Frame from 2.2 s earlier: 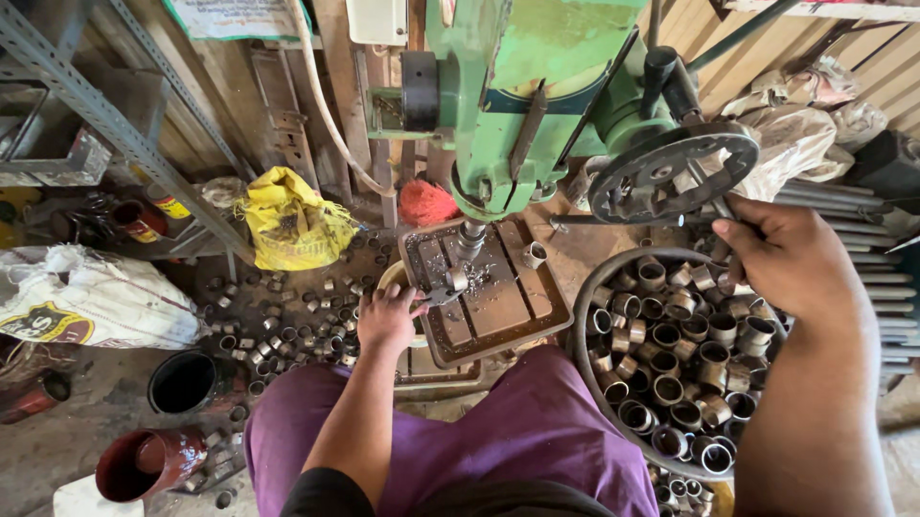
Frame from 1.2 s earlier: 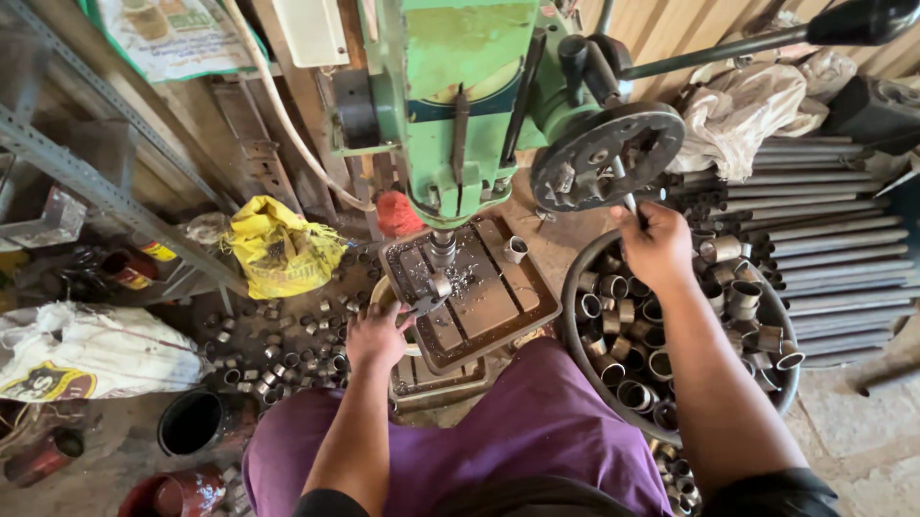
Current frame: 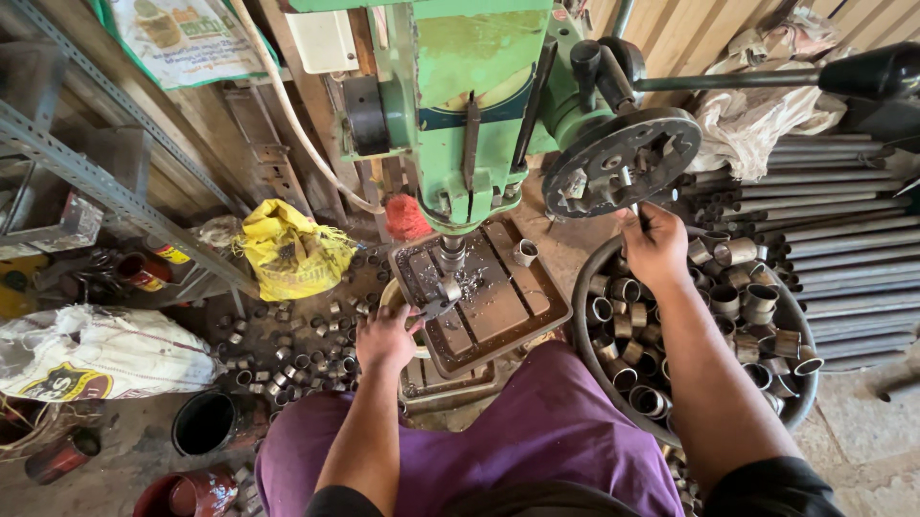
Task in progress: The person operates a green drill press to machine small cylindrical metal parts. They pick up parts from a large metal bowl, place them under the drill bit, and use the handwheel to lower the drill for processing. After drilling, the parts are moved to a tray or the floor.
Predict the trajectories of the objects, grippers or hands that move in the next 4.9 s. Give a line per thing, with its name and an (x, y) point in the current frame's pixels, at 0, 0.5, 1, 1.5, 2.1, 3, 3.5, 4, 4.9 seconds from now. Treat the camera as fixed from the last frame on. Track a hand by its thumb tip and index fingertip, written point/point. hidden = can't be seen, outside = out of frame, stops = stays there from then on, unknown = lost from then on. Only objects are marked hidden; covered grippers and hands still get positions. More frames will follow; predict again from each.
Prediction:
metal pliers: (428, 312) (428, 311) (428, 310) (427, 310) (427, 311) (430, 312) (429, 312) (427, 311) (401, 305)
short steel sleeve: (450, 290) (450, 289) (451, 289) (448, 290) (448, 291) (451, 292) (451, 293) (450, 289) (419, 280)
left hand: (422, 322)/(410, 314) (421, 321)/(409, 314) (421, 321)/(410, 313) (418, 324)/(406, 316) (418, 321)/(408, 313) (419, 323)/(408, 312) (416, 324)/(405, 315) (418, 323)/(406, 314) (385, 338)/(379, 326)
right hand: (618, 209)/(620, 225) (624, 208)/(620, 227) (639, 98)/(615, 92) (661, 119)/(631, 66) (719, 224)/(695, 221) (667, 232)/(659, 227) (656, 231)/(651, 227) (718, 233)/(767, 209) (645, 308)/(652, 304)

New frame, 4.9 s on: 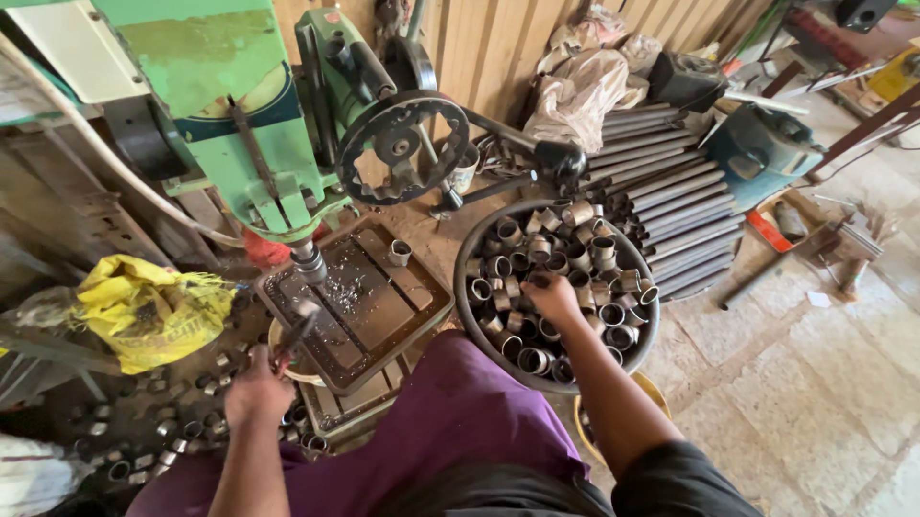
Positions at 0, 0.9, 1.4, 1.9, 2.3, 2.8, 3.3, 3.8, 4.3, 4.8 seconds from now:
three-spoke drill feed lever: (417, 72) (417, 72) (417, 72) (417, 72) (417, 72) (431, 85) (435, 87) (431, 74) (443, 77) (442, 75)
metal pliers: (292, 339) (221, 378) (381, 363) (373, 365) (309, 346) (316, 337) stops
short steel sleeve: (306, 309) (224, 349) hidden hidden hidden hidden hidden hidden hidden hidden
short steel sleeve: hidden (502, 288) (429, 327) (411, 338) (325, 317) (331, 309) stops
left hand: (280, 377)/(272, 366) (239, 412)/(230, 392) (349, 403)/(361, 382) (341, 412)/(358, 386) (301, 362)/(289, 353) (309, 350)/(295, 343) stops
right hand: (521, 284)/(529, 279) (498, 285)/(500, 269) (430, 322)/(413, 317) (417, 336)/(392, 331) (490, 235)/(479, 237) (531, 176)/(528, 145) (495, 200)/(491, 179) (475, 208)/(475, 203) (483, 206)/(487, 214) (480, 201)/(482, 212)

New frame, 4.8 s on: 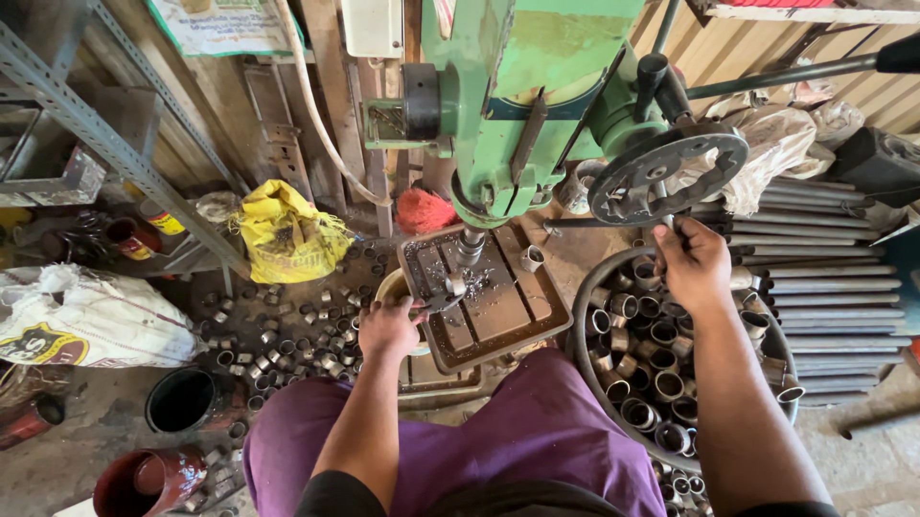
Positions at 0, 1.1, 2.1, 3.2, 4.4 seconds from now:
right hand: (658, 228)/(654, 239) (671, 235)/(672, 247) (674, 232)/(676, 246) (645, 223)/(645, 230) (676, 66)/(658, 35)

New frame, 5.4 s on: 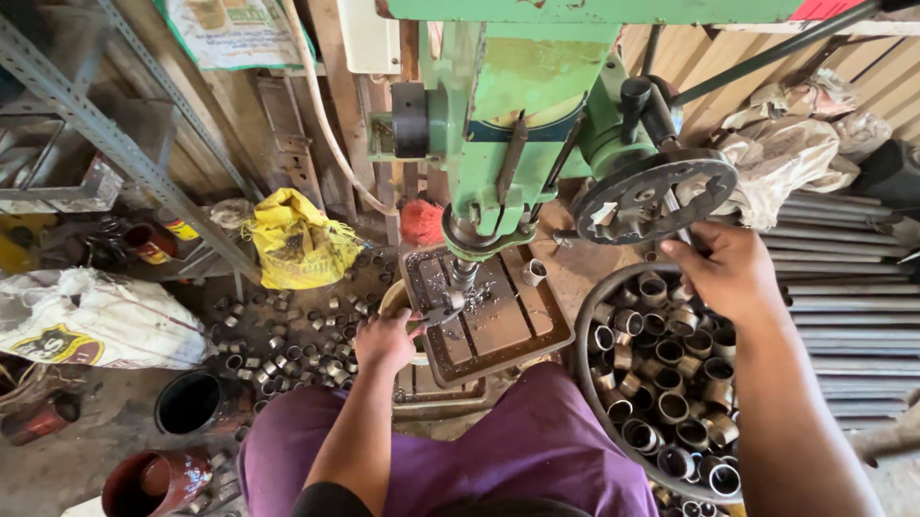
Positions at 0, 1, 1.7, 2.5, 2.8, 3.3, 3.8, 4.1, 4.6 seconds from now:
three-spoke drill feed lever: (661, 103) (659, 103) (678, 128) stops
metal pliers: (431, 317) (433, 316) (405, 326) (341, 336) (344, 327) (413, 348) (500, 373) (504, 374) (436, 325)
short steel sleeve: (454, 299) (456, 297) (431, 303) hidden hidden hidden hidden hidden hidden
short steel sleeve: hidden hidden hidden hidden hidden (627, 355) (563, 373) (551, 370) (459, 302)
left hand: (423, 327)/(413, 320) (425, 327)/(411, 321) (394, 338)/(385, 319) (355, 366)/(331, 348) (350, 364)/(340, 354) (419, 361)/(424, 355) (485, 391)/(491, 375) (478, 391)/(484, 379) (429, 337)/(409, 322)
right hand: (664, 245)/(666, 244) (687, 254)/(707, 227) (775, 306)/(897, 271) (672, 389)/(688, 370) (660, 393)/(692, 372) (622, 369)/(617, 362) (574, 351)/(561, 359) (562, 346)/(546, 356) (679, 287)/(658, 280)

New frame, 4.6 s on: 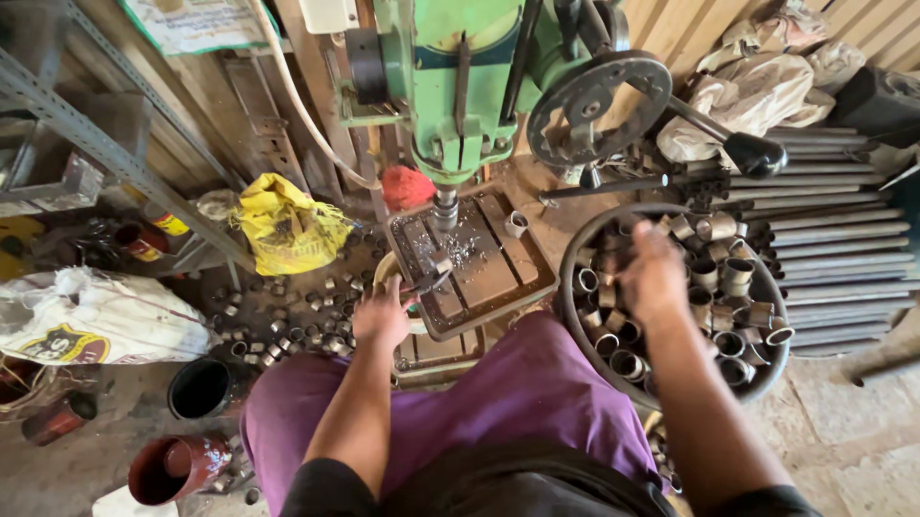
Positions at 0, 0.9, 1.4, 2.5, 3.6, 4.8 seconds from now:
three-spoke drill feed lever: (609, 32) (607, 31) (604, 35) (611, 36) (627, 37) (607, 25)
right hand: (644, 226)/(626, 222) (625, 198)/(628, 194) (659, 177)/(656, 193) (613, 195)/(621, 213) (632, 185)/(618, 199) (666, 159)/(647, 156)

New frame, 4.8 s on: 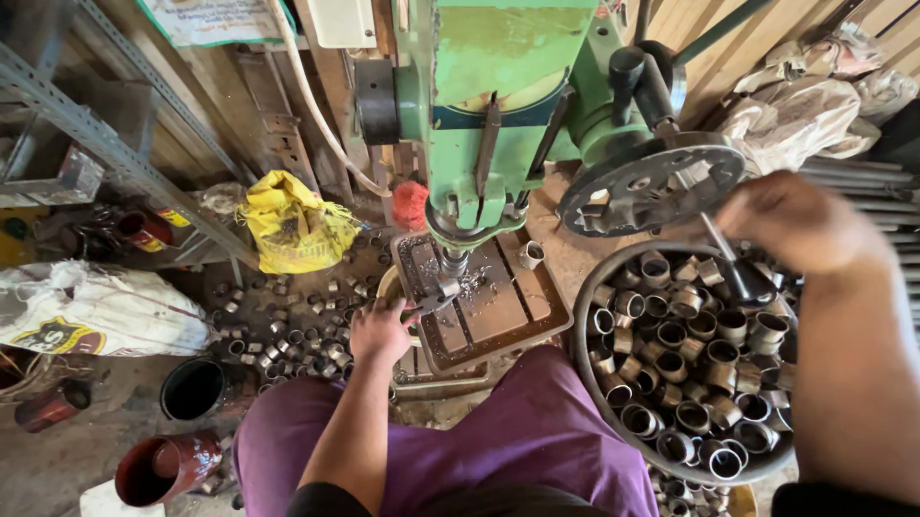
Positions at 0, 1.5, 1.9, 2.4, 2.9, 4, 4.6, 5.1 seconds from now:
metal pliers: (425, 306) (425, 304) (421, 305) (387, 311) (321, 330) (489, 349) stops
short steel sleeve: (448, 287) (448, 286) (445, 285) (412, 285) hidden hidden hidden hidden
left hand: (418, 317)/(403, 308) (417, 316)/(403, 306) (413, 318)/(399, 304) (370, 336)/(371, 327) (326, 355)/(324, 334) (442, 379)/(461, 355) (459, 363)/(468, 355) (456, 372)/(473, 362)
right hand: (712, 221)/(690, 214) (660, 248)/(689, 209) (713, 275)/(844, 241) (729, 302)/(744, 289) (690, 297)/(699, 279) (552, 351)/(549, 313) (569, 321)/(549, 325) (540, 347)/(539, 318)

